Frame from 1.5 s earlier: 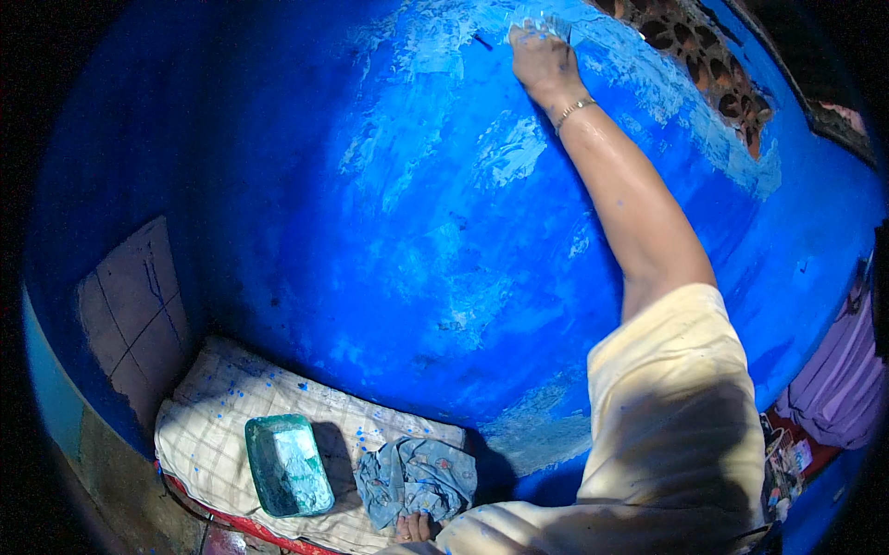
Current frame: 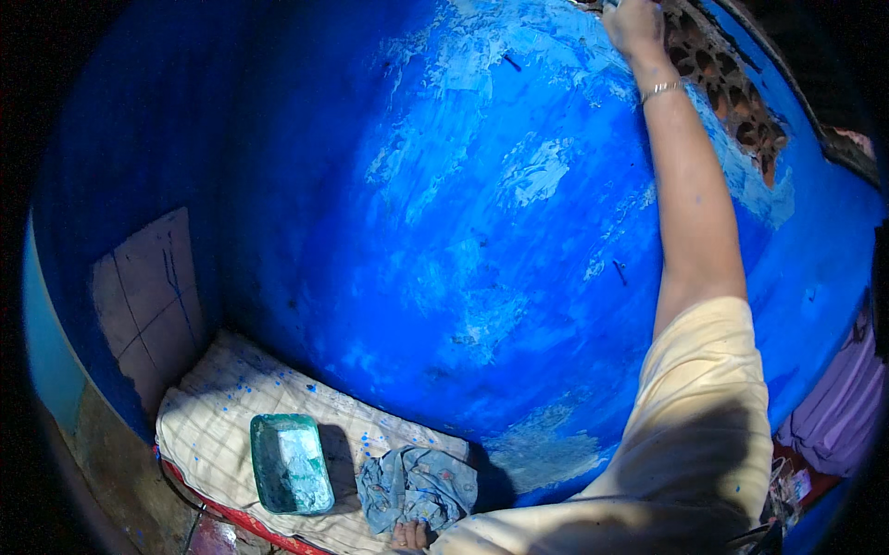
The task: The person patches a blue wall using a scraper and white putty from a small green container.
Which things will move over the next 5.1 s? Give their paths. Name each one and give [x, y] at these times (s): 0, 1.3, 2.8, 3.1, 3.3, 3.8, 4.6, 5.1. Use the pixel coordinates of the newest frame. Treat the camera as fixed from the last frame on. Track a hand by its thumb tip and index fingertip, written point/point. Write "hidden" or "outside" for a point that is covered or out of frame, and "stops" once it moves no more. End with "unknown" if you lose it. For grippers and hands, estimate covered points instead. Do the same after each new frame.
putty-covered flat scraper: [611, 6] [601, 48] [589, 82] [578, 52] [531, 82] [500, 45] [451, 46] [468, 65]
right hand: [603, 7]/outside [619, 55]/[605, 39] [587, 89]/[576, 76] [557, 55]/[558, 51] [526, 88]/[526, 85] [502, 52]/[504, 59] [425, 73]/[425, 70] [473, 35]/[477, 27]

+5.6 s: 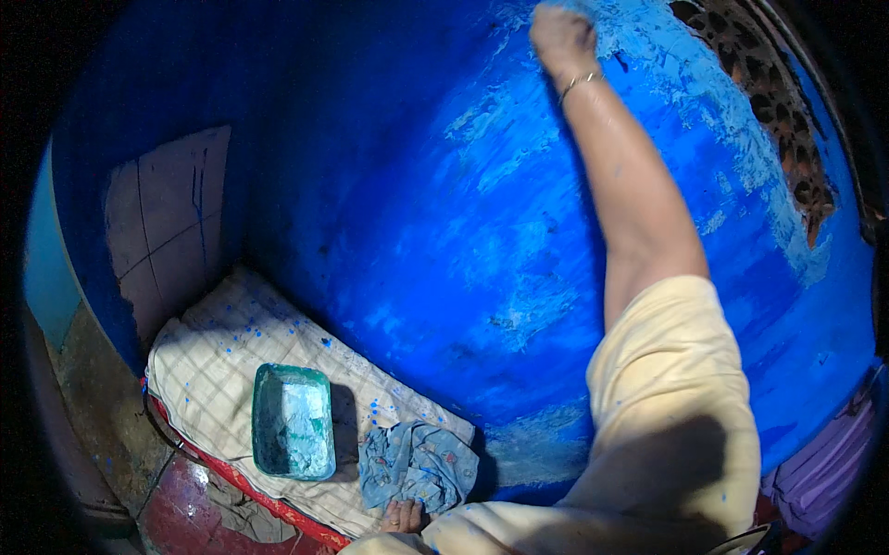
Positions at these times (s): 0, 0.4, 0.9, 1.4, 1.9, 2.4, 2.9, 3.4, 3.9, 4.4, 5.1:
putty-covered flat scraper: [572, 8] [485, 82] [548, 184] [751, 208] [750, 187] [816, 238] [821, 245] [802, 209] [795, 204] [819, 257] [695, 324]
left hand: [422, 513]/[417, 503] [420, 512]/[414, 500] [412, 519]/[408, 502] [406, 510]/[398, 491] [410, 503]/[387, 481] [404, 495]/[381, 478] [405, 486]/[384, 468] [401, 488]/[380, 472] [398, 484]/[376, 470] [403, 477]/[383, 462] [397, 487]/[378, 476]
right hand: [542, 25]/[547, 23] [487, 87]/[479, 88] [560, 199]/[542, 185] [744, 213]/[743, 196] [735, 189]/[742, 177] [806, 234]/[805, 228] [815, 241]/[816, 231] [798, 208]/[793, 208] [790, 213]/[789, 203] [813, 262]/[816, 254] [694, 335]/[696, 320]

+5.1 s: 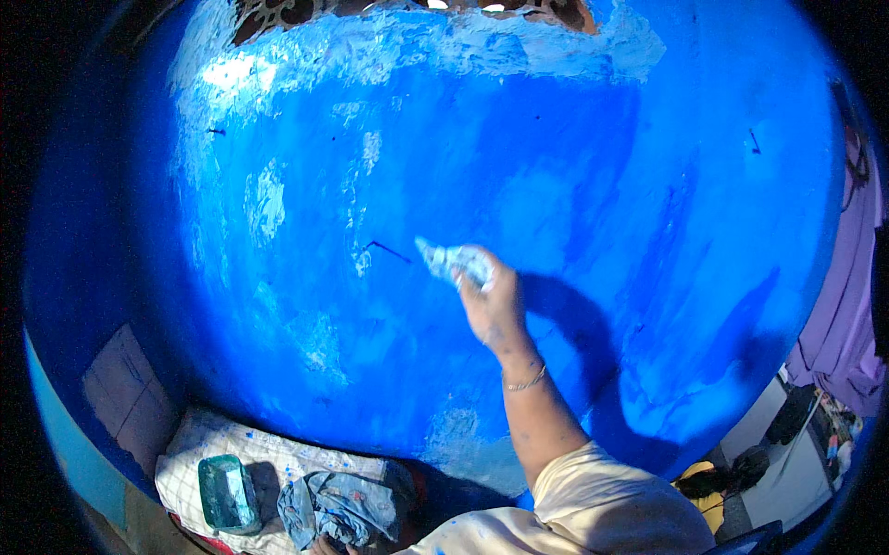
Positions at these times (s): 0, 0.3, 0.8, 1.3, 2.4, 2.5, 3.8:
putty-covered flat scraper: [450, 261] [441, 381] [479, 432] [452, 452] [316, 487] [317, 489] [332, 481]
small green putty container: [229, 494] [229, 494] [229, 494] [230, 494] [308, 514] [307, 513] [318, 507]
left hand: [339, 534]/[323, 529] [333, 545]/[322, 538] [212, 542]/[211, 540] [229, 516]/[239, 521] [311, 533]/[281, 523] [313, 533]/[282, 522] [330, 530]/[292, 517]
right hand: [457, 273]/[452, 254] [448, 387]/[442, 375] [479, 437]/[472, 428] [455, 458]/[451, 447] [321, 491]/[320, 490] [323, 493]/[323, 493] [338, 492]/[332, 490]

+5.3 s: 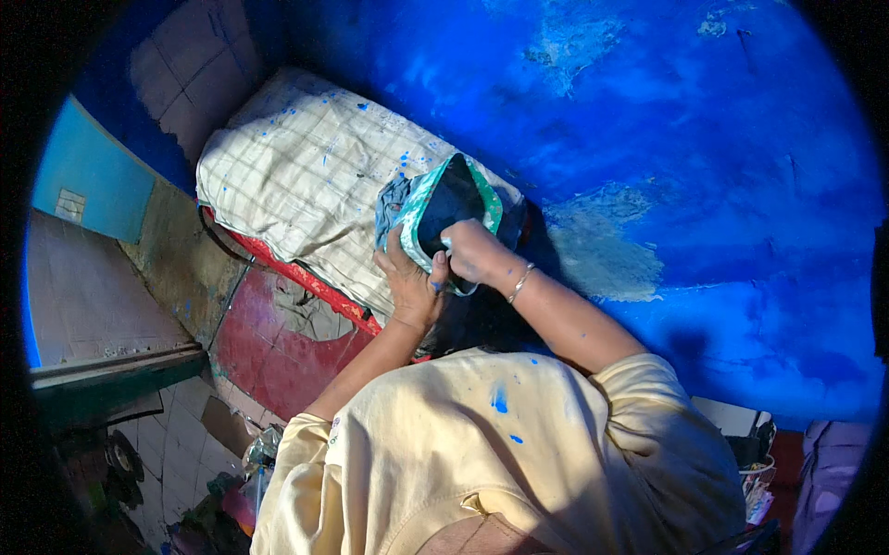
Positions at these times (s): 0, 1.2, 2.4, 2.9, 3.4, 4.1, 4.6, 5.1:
putty-covered flat scraper: [447, 243] [447, 229] [440, 242] [449, 207] [456, 203] [446, 234] [453, 229] [435, 243]
right hand: [455, 249]/[455, 247] [455, 235]/[448, 231] [456, 249]/[451, 247] [459, 224]/[455, 220] [463, 223]/[455, 220] [461, 240]/[456, 237] [454, 250]/[456, 245] [446, 251]/[446, 248]

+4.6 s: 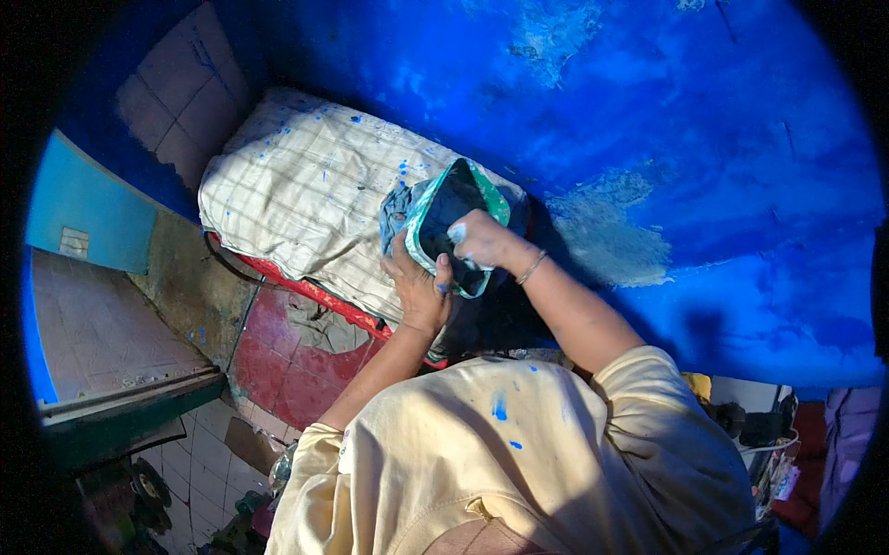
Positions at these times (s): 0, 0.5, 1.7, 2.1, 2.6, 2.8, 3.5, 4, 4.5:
putty-covered flat scraper: [457, 233] [441, 248] [467, 233] [472, 220] [474, 177] [481, 171] [689, 121] [849, 200] [865, 228]
small green putty container: [457, 225] [453, 226] [447, 228] [434, 220] stops
left hand: [452, 258]/[403, 231] [441, 258]/[396, 234] [431, 258]/[393, 234] [395, 267]/[360, 255] [467, 236]/[466, 238] [468, 210]/[462, 222] [648, 204]/[634, 212] [348, 211]/[350, 202] [352, 207]/[358, 212]
right hand: [460, 254]/[462, 248] [453, 255]/[452, 252] [469, 232]/[461, 228] [491, 213]/[464, 198] [508, 178]/[490, 172] [524, 174]/[533, 146] [680, 154]/[707, 122] [847, 202]/[852, 205] [863, 231]/[865, 229]

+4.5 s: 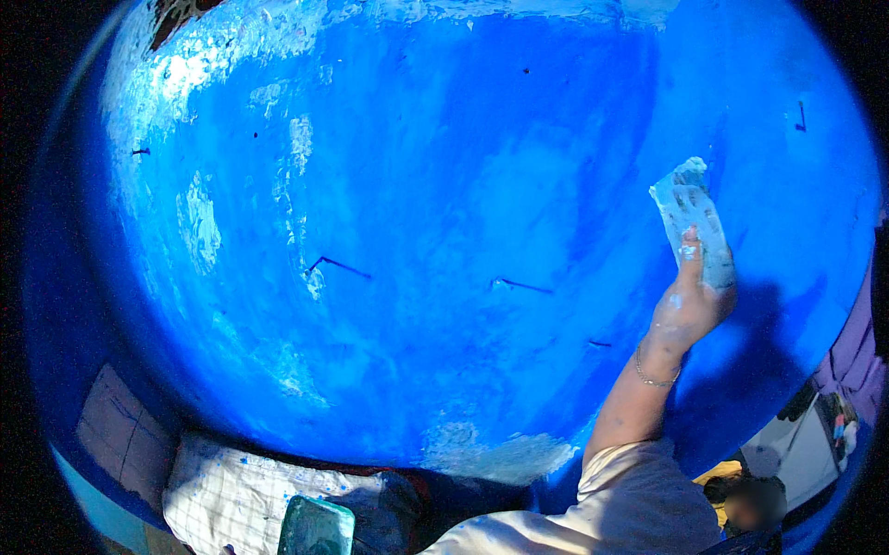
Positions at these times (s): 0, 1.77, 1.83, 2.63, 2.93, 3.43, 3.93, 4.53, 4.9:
putty-covered flat scraper: [692, 222] [332, 393] [342, 391] [678, 229] [682, 168] [664, 136] [648, 131] [699, 124] [646, 177]
left hand: [232, 554]/outside [331, 455]/[329, 450] [334, 470]/[332, 462] outside/[255, 554] outside [242, 552]/[233, 550] [258, 534]/[251, 526] [253, 545]/[248, 541] [257, 532]/[249, 531]
right hand: [690, 232]/[694, 221] [343, 390]/[329, 387] [355, 381]/[341, 376] [675, 232]/[680, 223] [682, 170]/[691, 171] [652, 147]/[661, 150] [632, 148]/[641, 152] [692, 126]/[700, 129] [637, 187]/[648, 185]

